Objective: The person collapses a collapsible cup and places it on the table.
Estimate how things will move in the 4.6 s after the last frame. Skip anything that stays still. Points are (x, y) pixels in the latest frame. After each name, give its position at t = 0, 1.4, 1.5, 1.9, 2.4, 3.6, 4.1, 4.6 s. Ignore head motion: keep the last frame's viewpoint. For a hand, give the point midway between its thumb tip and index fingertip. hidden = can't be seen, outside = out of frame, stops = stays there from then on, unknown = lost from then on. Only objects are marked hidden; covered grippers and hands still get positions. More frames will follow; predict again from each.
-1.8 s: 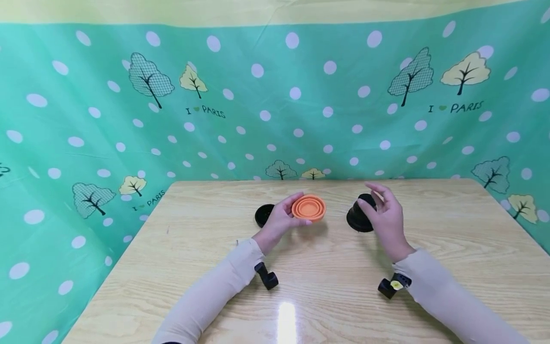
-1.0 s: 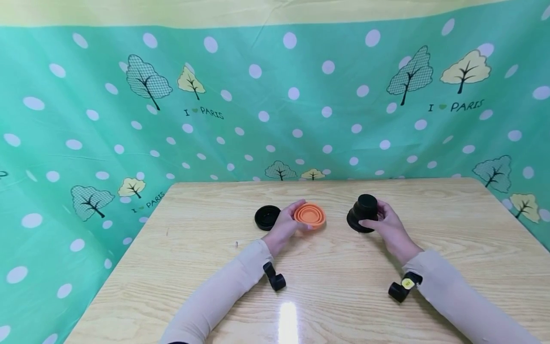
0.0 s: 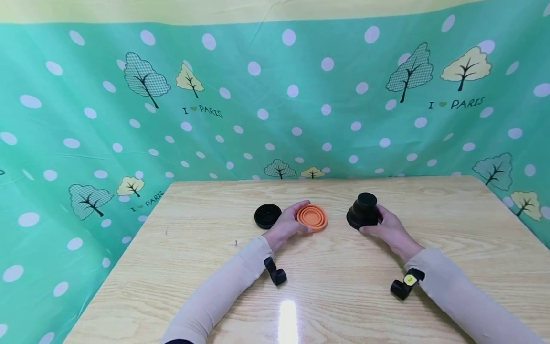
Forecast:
black collapsible cup: (363, 211) (361, 207) (358, 207) (336, 209) (317, 219) (311, 223) stops
left hand: (308, 217) (304, 207) (303, 206) (296, 207) (300, 210) (298, 211) (300, 211) (303, 210)
right hand: (364, 218) (361, 213) (359, 213) (337, 214) (317, 221) (326, 212) (318, 207) (316, 212)

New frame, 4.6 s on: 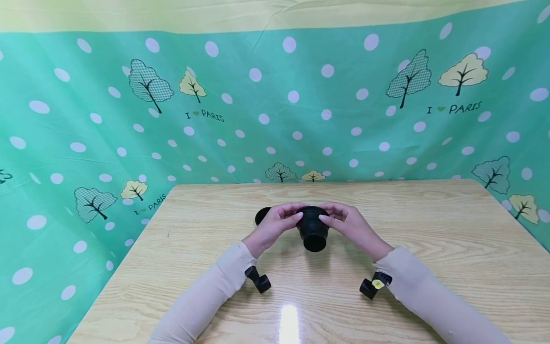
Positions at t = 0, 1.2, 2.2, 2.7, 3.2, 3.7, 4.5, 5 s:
black collapsible cup: (313, 227) (313, 227) (320, 212) (320, 211) (319, 213) (316, 218) (314, 227) (312, 230)
right hand: (316, 214) (314, 215) (325, 201) (327, 201) (324, 203) (322, 210) (313, 214) (312, 218)

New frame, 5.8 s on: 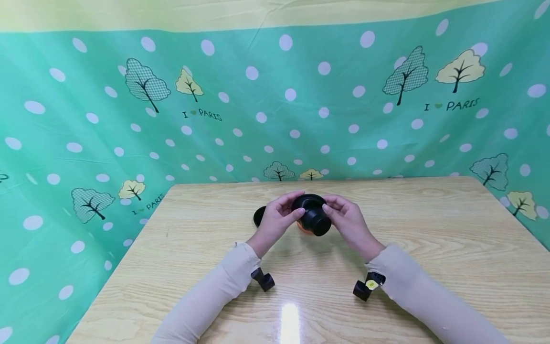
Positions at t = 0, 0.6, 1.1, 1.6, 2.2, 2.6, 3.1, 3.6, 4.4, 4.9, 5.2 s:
black collapsible cup: (313, 214) (310, 216) (310, 221) (308, 227) (313, 213) (314, 212) (310, 214) (310, 223) (315, 213) stops
right hand: (319, 204) (317, 206) (313, 209) (309, 213) (319, 201) (320, 201) (317, 203) (310, 210) (320, 201) stops

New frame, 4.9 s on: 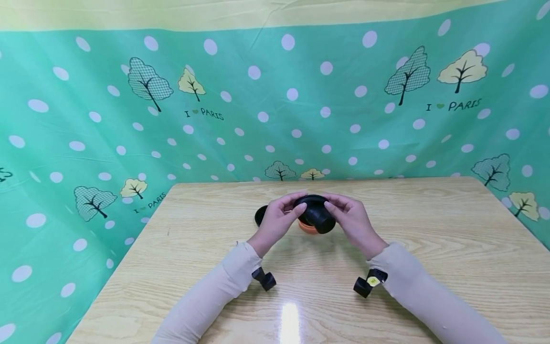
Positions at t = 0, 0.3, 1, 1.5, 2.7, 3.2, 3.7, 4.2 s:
left hand: (303, 200) (304, 200) (303, 202) (304, 206) (307, 212) (301, 201) stops
right hand: (321, 200) (321, 201) (319, 201) (313, 208) (311, 212) (315, 201) stops

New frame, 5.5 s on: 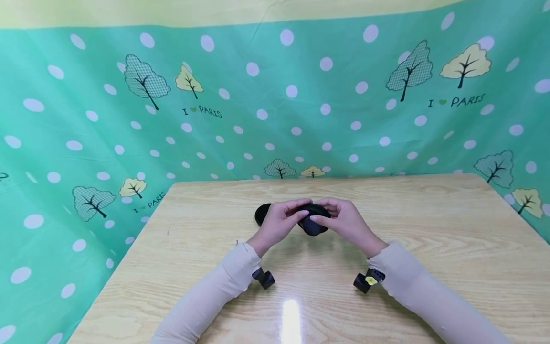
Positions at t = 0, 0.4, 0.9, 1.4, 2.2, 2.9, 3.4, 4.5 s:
right hand: (309, 214) (310, 213) (315, 203) (315, 203) (311, 212) (312, 211) (318, 200) (312, 207)

